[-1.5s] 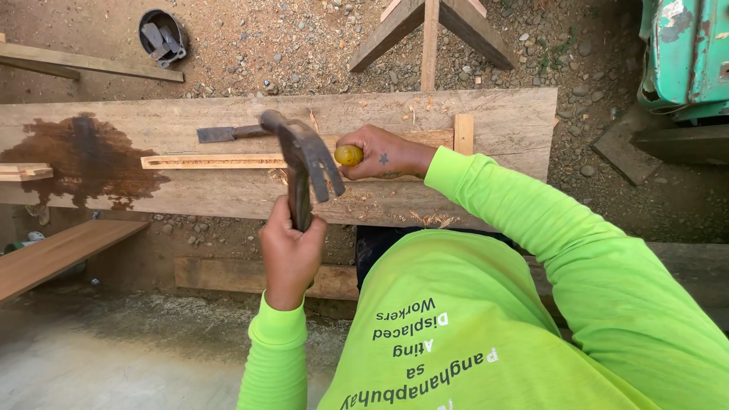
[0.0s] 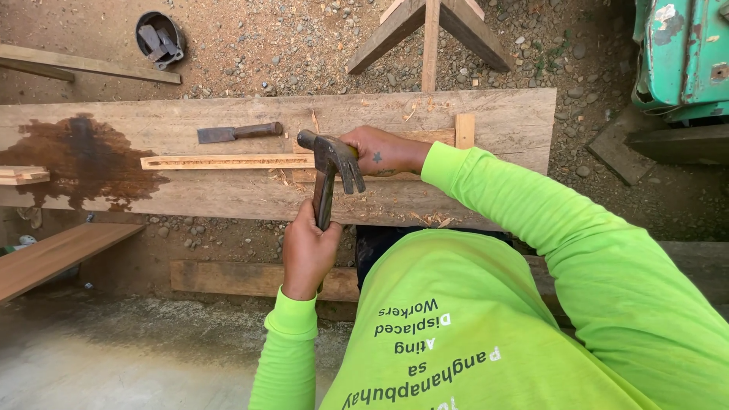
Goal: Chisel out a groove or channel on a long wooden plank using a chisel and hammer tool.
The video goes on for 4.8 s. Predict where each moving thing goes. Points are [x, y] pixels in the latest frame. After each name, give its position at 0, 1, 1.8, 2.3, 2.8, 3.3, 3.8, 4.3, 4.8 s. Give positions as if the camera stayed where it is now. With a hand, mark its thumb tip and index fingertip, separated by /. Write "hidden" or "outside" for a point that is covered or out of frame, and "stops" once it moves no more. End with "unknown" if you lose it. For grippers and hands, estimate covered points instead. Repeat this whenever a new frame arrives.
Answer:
claw hammer: [326, 182] [306, 192] [301, 237] [309, 227] [304, 247] [325, 238] stops
yellow-handled chisel: [353, 153] [328, 153] [387, 127] [312, 161] [386, 119] [382, 134] stops
left hand: [334, 221]/[323, 213] [329, 217]/[321, 213] [324, 255]/[317, 254] [333, 245]/[326, 243] [326, 263]/[319, 263] [344, 258]/[338, 257] stops
right hand: [342, 176]/[342, 166] [323, 176]/[332, 166] [383, 153]/[391, 144] [311, 177]/[322, 169] [360, 138]/[378, 136] [360, 150]/[377, 147] stops

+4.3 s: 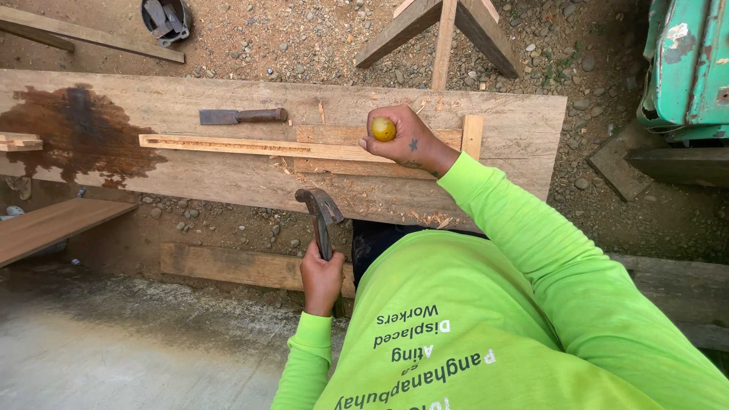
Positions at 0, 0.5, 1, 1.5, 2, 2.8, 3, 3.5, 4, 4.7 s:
claw hammer: [322, 228] [325, 226] [327, 224] [308, 188] [281, 190] [248, 205] [342, 177] [334, 176] [300, 184] [334, 214]
yellow-handled chisel: [384, 131] [384, 131] [378, 135] [365, 142] [364, 144] [363, 145] [363, 144] [363, 141] [319, 128] [397, 125]
left hand: [339, 252]/[334, 249] [341, 251]/[335, 249] [343, 249]/[337, 247] [328, 216]/[321, 213] [313, 212]/[303, 205] [304, 204]/[290, 197] [348, 211]/[336, 205] [344, 209]/[335, 201] [324, 208]/[316, 204] [348, 238]/[343, 236]
right hand: [361, 144]/[380, 142] [360, 145]/[381, 143] [356, 148]/[374, 147] [347, 159]/[367, 154] [347, 161]/[368, 156] [348, 163]/[366, 157] [355, 167]/[355, 158] [350, 164]/[350, 157] [316, 143]/[323, 138] [378, 151]/[396, 142]

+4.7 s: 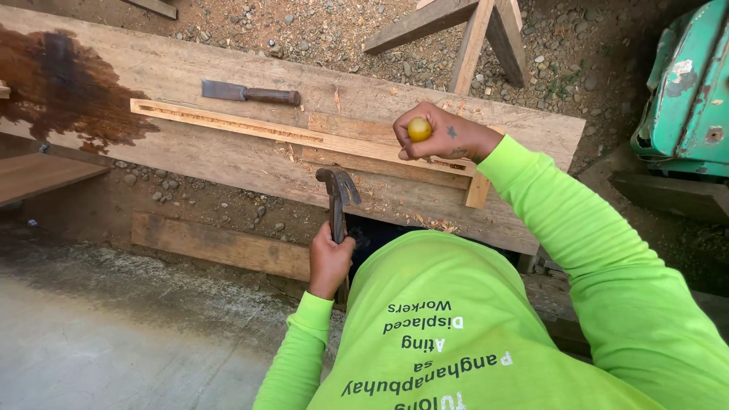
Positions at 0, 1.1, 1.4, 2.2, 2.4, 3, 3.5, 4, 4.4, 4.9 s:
claw hammer: [337, 212] [342, 220] [336, 219] [314, 186] [312, 191] [323, 186] [326, 191] [329, 193] [331, 191] [338, 173]
yellow-handled chisel: [420, 132] [405, 131] [383, 135] [366, 131] [362, 129] [378, 144] stops
left hand: [349, 238]/[344, 235] [352, 247]/[348, 243] [349, 245]/[345, 241] [333, 220]/[326, 213] [333, 224]/[326, 217] [338, 223]/[332, 218] [342, 225]/[334, 222] [343, 227]/[336, 223] [346, 225]/[339, 221] [345, 212]/[337, 202]
right hand: [398, 157]/[416, 149] [380, 143]/[399, 142] [361, 149]/[381, 147] [348, 159]/[362, 149] [345, 154]/[360, 147] [362, 164]/[378, 160] [361, 162]/[377, 159] [360, 162]/[375, 158] [361, 162]/[371, 157] [361, 163]/[369, 157]

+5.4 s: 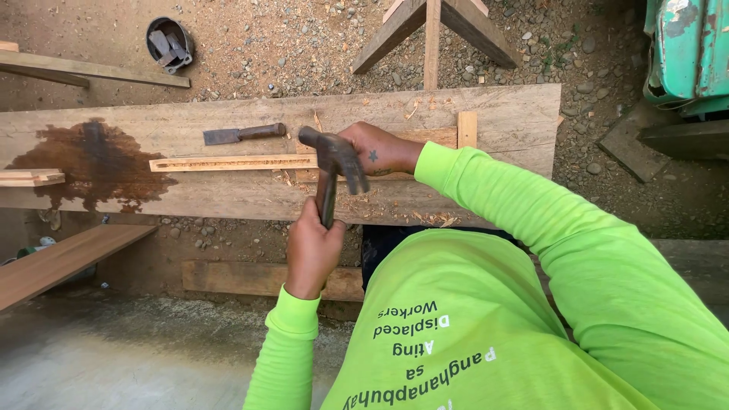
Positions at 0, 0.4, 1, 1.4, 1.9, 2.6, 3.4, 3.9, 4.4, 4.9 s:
claw hammer: [328, 182] [170, 236] [246, 216] [319, 190] [314, 196] [317, 231] [327, 233] stops
yellow-handled chisel: [347, 151] [345, 152] [346, 156] [350, 155] [333, 155] [379, 128] [365, 135] stops
left hand: [332, 216]/[321, 206] [272, 216]/[255, 215] [303, 217]/[294, 212] [334, 227]/[326, 218] [336, 224]/[328, 219] [337, 252]/[331, 249] [346, 255]/[341, 252] stops
right hand: [336, 172]/[342, 165] [338, 171]/[347, 165] [340, 175]/[350, 168] [344, 178]/[345, 169] [331, 176]/[331, 168] [357, 150]/[383, 144] [343, 150]/[363, 148] [343, 153]/[364, 151] stops

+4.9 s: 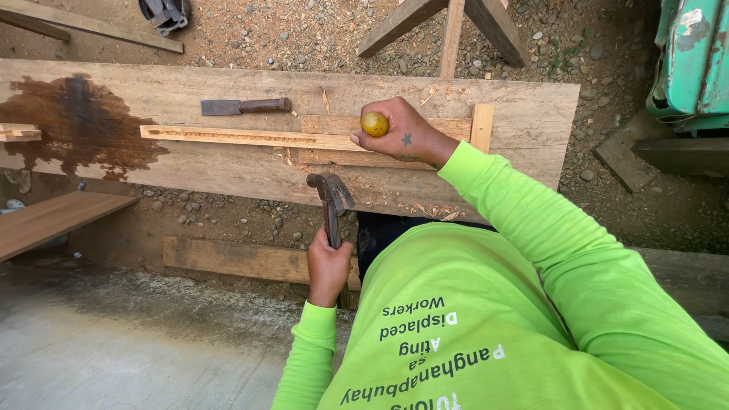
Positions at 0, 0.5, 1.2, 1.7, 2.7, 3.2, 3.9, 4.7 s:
claw hammer: [331, 215] [333, 214] [351, 170] [320, 184] [317, 179] [346, 169] [338, 168] [290, 202]
yellow-handled chisel: [376, 125] [375, 128] [371, 135] [369, 140] [366, 139] [368, 139] [371, 140] [321, 137]
left hand: [347, 242]/[341, 241] [349, 242]/[344, 239] [351, 203]/[339, 200] [341, 201]/[327, 199] [337, 201]/[328, 194] [347, 201]/[334, 198] [346, 205]/[334, 201] [311, 225]/[305, 218]
right hand: [353, 140]/[376, 138] [354, 143]/[376, 141] [359, 161]/[361, 150] [354, 156]/[372, 148] [353, 158]/[363, 151] [358, 162]/[366, 153] [361, 160]/[361, 152] [319, 161]/[328, 150]

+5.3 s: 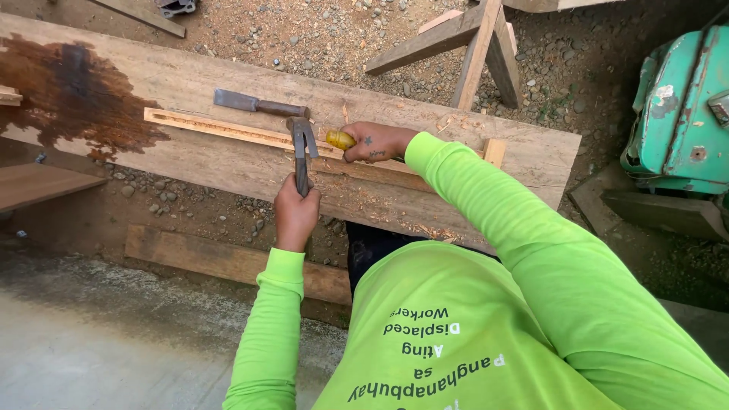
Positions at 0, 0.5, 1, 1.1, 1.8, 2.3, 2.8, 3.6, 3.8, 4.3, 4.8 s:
claw hammer: [302, 166] [324, 189] [336, 214] [343, 215] [324, 235] [332, 236] [330, 237] [374, 179] [346, 182] [353, 176] [352, 171]
yellow-handled chisel: [343, 141] [382, 138] [418, 139] [405, 149] [373, 198] [374, 195] [376, 191] [387, 160] [390, 152] stops
left hand: [314, 193]/[308, 188] [333, 214]/[329, 210] [348, 238]/[345, 234] [352, 239]/[349, 235] [336, 258]/[333, 253] [342, 257]/[338, 253] [342, 258]/[338, 255] [367, 216]/[357, 200] [360, 218]/[351, 204] [365, 215]/[357, 203] [358, 215]/[346, 211]
right hand: [343, 161]/[346, 154] [363, 155]/[378, 150] [398, 156]/[416, 158] [386, 160]/[406, 160] [351, 212]/[363, 201] [353, 209]/[361, 199] [355, 208]/[367, 196] [379, 173]/[379, 163] stops

